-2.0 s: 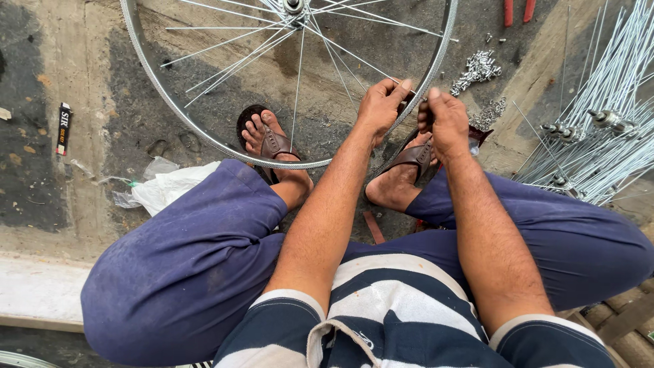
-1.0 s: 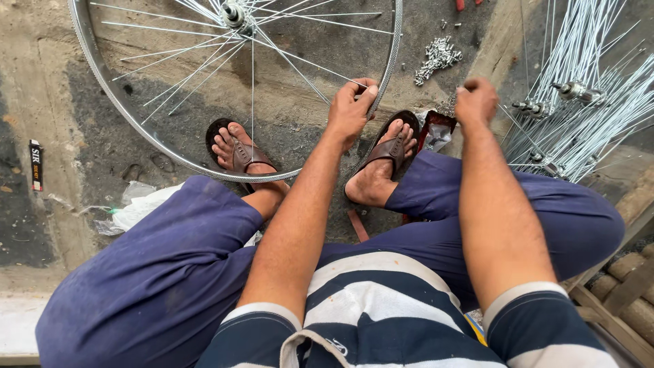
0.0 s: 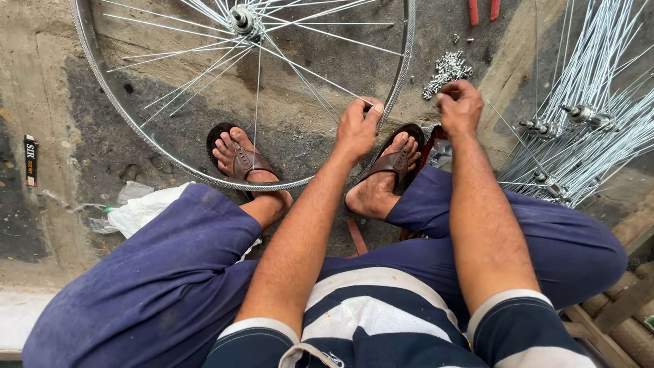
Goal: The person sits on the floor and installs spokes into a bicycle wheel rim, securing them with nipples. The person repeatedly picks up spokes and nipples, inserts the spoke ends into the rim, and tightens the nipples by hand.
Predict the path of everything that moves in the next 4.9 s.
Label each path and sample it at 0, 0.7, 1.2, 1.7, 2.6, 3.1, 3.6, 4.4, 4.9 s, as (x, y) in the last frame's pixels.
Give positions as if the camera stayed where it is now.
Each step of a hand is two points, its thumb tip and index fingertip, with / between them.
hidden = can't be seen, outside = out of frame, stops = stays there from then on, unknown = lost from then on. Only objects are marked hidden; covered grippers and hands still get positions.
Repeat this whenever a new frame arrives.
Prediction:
silver bicycle wheel with hub and spokes: (244, 26) (245, 19) (254, 16) (257, 17) (272, 41) (273, 54) (270, 53) (248, 38) (251, 32)
thin silver spoke: (312, 75) (314, 72) (320, 68) (325, 68) (336, 38) stops
thin silver spoke: (304, 82) (304, 82) (304, 82) (304, 82) (322, 74) (328, 62) stops
left hand: (380, 105)/(375, 108) (381, 104)/(374, 105) (384, 100)/(381, 100) (383, 103)/(378, 102) (360, 112)/(359, 111) (370, 100)/(368, 107) (371, 94)/(371, 101) (372, 85)/(371, 99) (372, 85)/(372, 99)
right hand: (440, 97)/(442, 90) (414, 79)/(419, 79) (442, 78)/(442, 73) (452, 96)/(453, 84) (423, 52)/(426, 45) (405, 85)/(406, 77) (403, 85)/(405, 77) (382, 115)/(394, 106) (388, 108)/(383, 115)

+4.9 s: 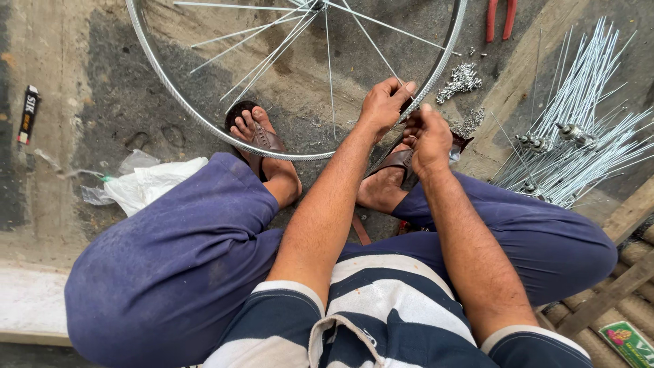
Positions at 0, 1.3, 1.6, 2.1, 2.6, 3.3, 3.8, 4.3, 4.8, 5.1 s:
silver bicycle wheel with hub and spokes: (305, 15) (304, 15) (303, 16) outside outside outside outside outside outside outside
thin silver spoke: (378, 51) (375, 48) (369, 52) (351, 19) (350, 15) (370, 32) stops
left hand: (413, 84)/(408, 98) (413, 93)/(410, 101) (414, 91)/(398, 100) (399, 92)/(402, 87) (407, 78)/(398, 75) (377, 34)/(359, 20) (259, 27)/(254, 16) (383, 22)/outside (342, 3)/outside (307, 54)/(307, 52)
right hand: (424, 107)/(417, 114) (418, 108)/(420, 101) (426, 101)/(428, 90) (441, 76)/(431, 74) (432, 57)/(426, 61) (438, 53)/(433, 54) (416, 64)/(420, 55) (408, 74)/(415, 59) (428, 61)/(439, 44) (416, 63)/(427, 44)

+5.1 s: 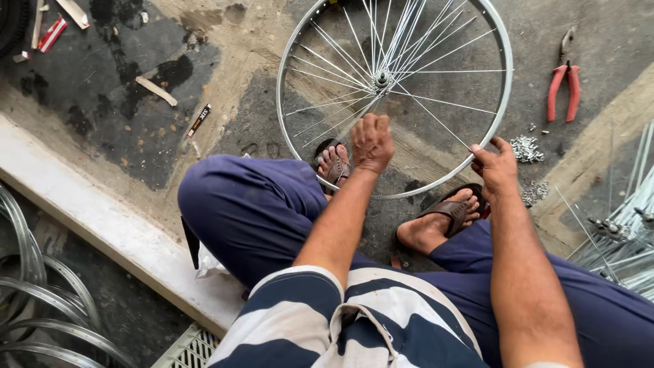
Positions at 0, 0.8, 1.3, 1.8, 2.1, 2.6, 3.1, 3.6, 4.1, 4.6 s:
thin silver spoke: (368, 107) (407, 128) (401, 134) (401, 134) (401, 134) hidden hidden hidden hidden hidden
thin silver spoke: hidden hidden hidden hidden (324, 96) (391, 135) (393, 136) (404, 133) stops
left hand: (383, 129)/(382, 127) (419, 148)/(418, 154) (366, 85)/(372, 85) (361, 87)/(365, 83) (344, 88)/(334, 93) (402, 155)/(401, 161) (418, 162)/(406, 151) (420, 145)/(399, 122) stops
right hand: (473, 148)/(488, 137) (421, 172)/(420, 167) (409, 183)/(414, 179) (409, 183)/(410, 181) (408, 183)/(411, 180) (396, 190)/(396, 181) (475, 176)/(487, 169) (515, 198)/(518, 198) (515, 199)/(520, 199) (514, 193)/(520, 191)

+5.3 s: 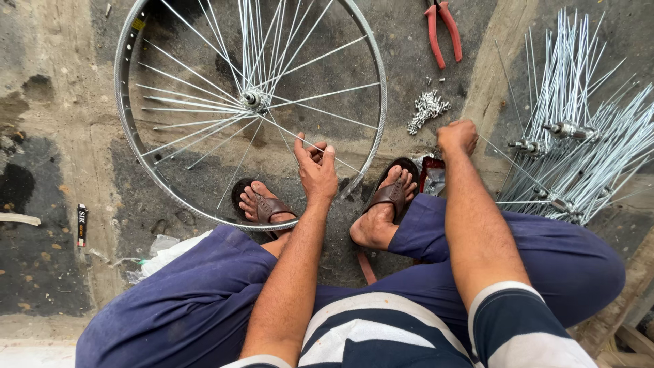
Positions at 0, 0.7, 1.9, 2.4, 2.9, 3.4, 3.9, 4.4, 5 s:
silver bicycle wheel with hub and spokes: (252, 100) (254, 99) (261, 95) (268, 114) (273, 116) (262, 116) (251, 111) stops
thin silver spoke: (312, 145) (309, 144) hidden (315, 131) (315, 126) (313, 133) stops
left hand: (330, 149)/(301, 134) (329, 147)/(300, 134) (356, 145)/(364, 147) (354, 148)/(358, 154) (358, 147)/(364, 155) stops
right hand: (442, 133)/(449, 129) (439, 78)/(450, 82) (411, 140)/(409, 130) (385, 169)/(386, 162) (382, 168)/(383, 162) (382, 169)/(383, 162) (372, 170)/(382, 156) stops

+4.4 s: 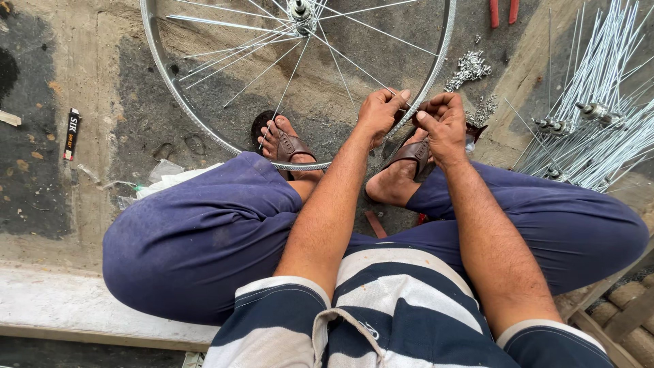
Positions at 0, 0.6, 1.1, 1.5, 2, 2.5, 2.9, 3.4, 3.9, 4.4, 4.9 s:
silver bicycle wheel with hub and spokes: (299, 16) (301, 18) (299, 18) (299, 17) (295, 17) (296, 12) (294, 10) (292, 15) (293, 10) (296, 13) (288, 9)
left hand: (408, 92)/(407, 101) (408, 93)/(407, 103) (407, 92)/(406, 103) (406, 92)/(406, 104) (405, 99)/(407, 103) (402, 104)/(402, 102) (400, 102)/(397, 104) (398, 103)/(396, 105) (397, 99)/(394, 101) (394, 100)/(396, 97) (388, 103)/(385, 103)
right hand: (420, 114)/(434, 101) (422, 114)/(433, 102) (420, 113)/(433, 103) (420, 112)/(432, 101) (417, 108)/(424, 99) (414, 119)/(411, 108) (405, 133)/(405, 107) (404, 114)/(407, 106) (410, 112)/(416, 104) (398, 116)/(414, 102) (390, 118)/(406, 102)

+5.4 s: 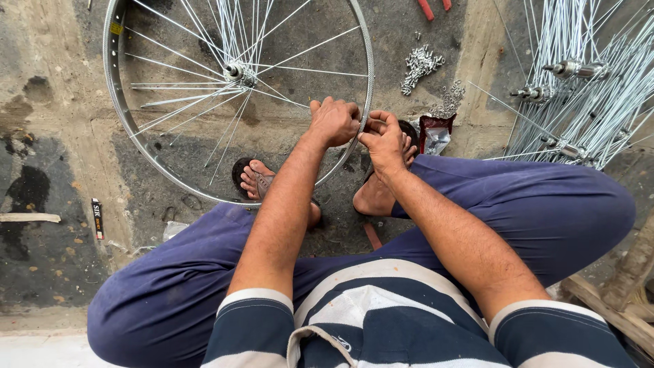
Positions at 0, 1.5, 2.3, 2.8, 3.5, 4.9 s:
left hand: (355, 120)/(354, 121) (356, 116)/(354, 121) (357, 115)/(356, 121) (378, 108)/(376, 94) (338, 128)/(339, 123) (347, 128)/(349, 137)
right hand: (360, 134)/(372, 113) (419, 108)/(412, 103) (406, 96)/(409, 99) (390, 93)/(385, 95) (347, 123)/(344, 118) (359, 137)/(354, 129)

